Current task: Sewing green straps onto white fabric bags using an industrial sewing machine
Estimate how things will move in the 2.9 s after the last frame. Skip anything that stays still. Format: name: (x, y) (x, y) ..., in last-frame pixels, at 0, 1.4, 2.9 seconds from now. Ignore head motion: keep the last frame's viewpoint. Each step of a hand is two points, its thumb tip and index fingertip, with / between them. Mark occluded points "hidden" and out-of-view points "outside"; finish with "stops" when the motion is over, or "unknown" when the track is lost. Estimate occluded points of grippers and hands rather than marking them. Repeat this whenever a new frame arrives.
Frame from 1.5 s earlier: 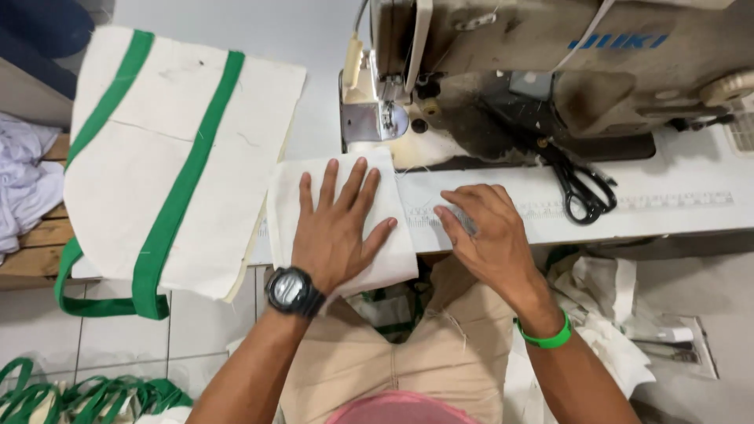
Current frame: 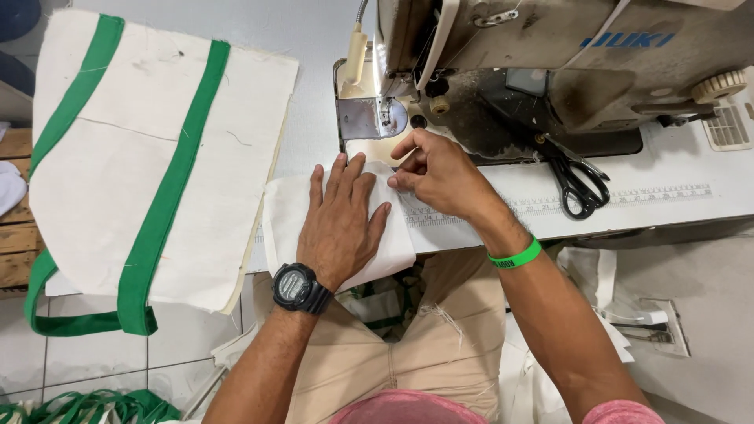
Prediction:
small white fabric piece: (339, 226) (341, 221) (343, 211)
left hand: (388, 205)/(372, 179) (387, 203)/(378, 163) (391, 167)/(382, 128)
right hand: (397, 180)/(391, 159) (420, 190)/(426, 196) (424, 152)/(406, 126)

